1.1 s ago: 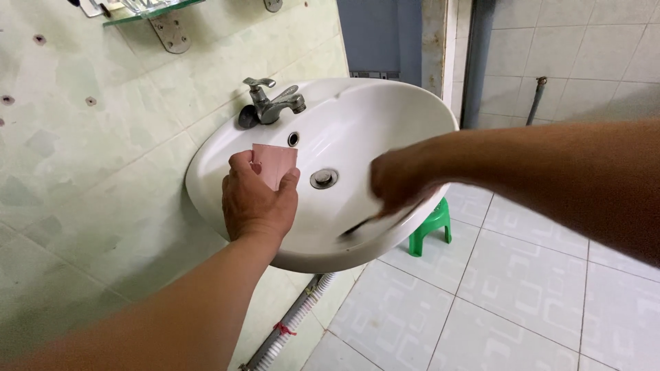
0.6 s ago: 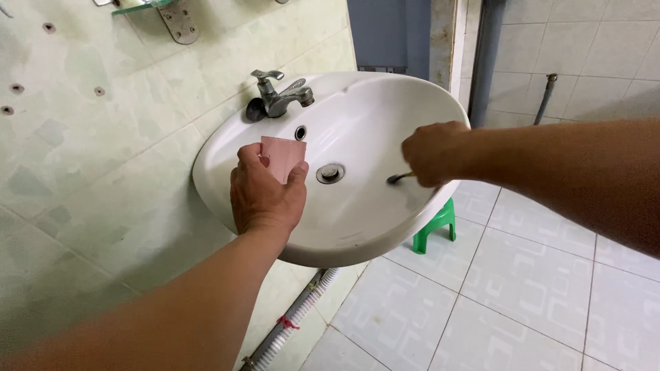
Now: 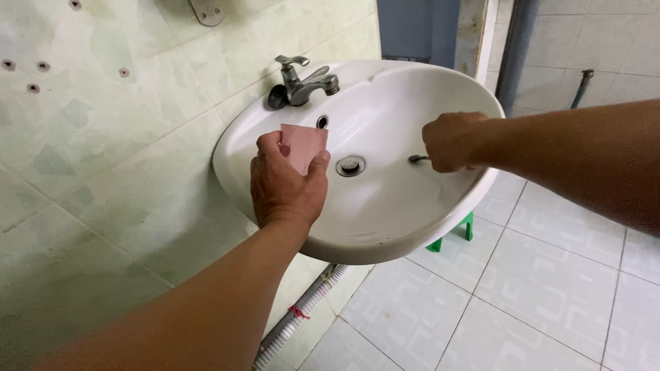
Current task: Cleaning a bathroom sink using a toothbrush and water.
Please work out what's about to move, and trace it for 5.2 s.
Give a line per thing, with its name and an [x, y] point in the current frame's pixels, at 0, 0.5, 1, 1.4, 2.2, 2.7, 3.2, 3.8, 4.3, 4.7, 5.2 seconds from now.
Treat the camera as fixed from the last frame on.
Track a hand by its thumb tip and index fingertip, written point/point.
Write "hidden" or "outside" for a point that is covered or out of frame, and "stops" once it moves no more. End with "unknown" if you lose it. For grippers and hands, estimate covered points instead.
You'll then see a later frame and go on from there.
yellow and black toothbrush: [437, 158] [428, 150] [419, 145] [386, 192] [383, 185] [360, 163] [360, 172] [363, 203] [394, 188] [387, 207] [413, 195]
left hand: [327, 158]/[284, 139] [324, 154]/[280, 136] [322, 151]/[279, 135] [320, 152]/[277, 136] [321, 148]/[279, 133] [316, 146]/[273, 132] [314, 146]/[272, 133] [316, 146]/[273, 131] [316, 149]/[275, 135] [316, 152]/[274, 136] [320, 155]/[279, 139]
right hand: [432, 166]/[442, 163] [424, 165]/[433, 161] [416, 161]/[421, 156] [388, 191]/[397, 187] [384, 189]/[398, 188] [353, 169]/[365, 173] [349, 180]/[360, 182] [370, 200]/[382, 198] [397, 189]/[409, 188] [390, 208]/[405, 207] [412, 196]/[433, 187]

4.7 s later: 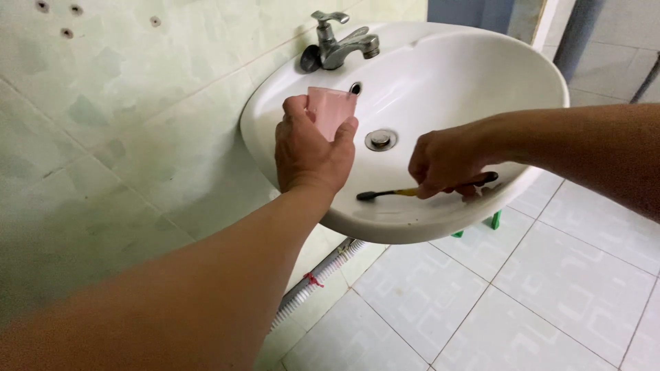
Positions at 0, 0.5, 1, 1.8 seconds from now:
yellow and black toothbrush: [423, 191] [455, 182] [538, 135] [470, 187]
right hand: [426, 192]/[443, 193] [454, 182]/[479, 175] [522, 139]/[544, 131] [489, 181]/[518, 173]

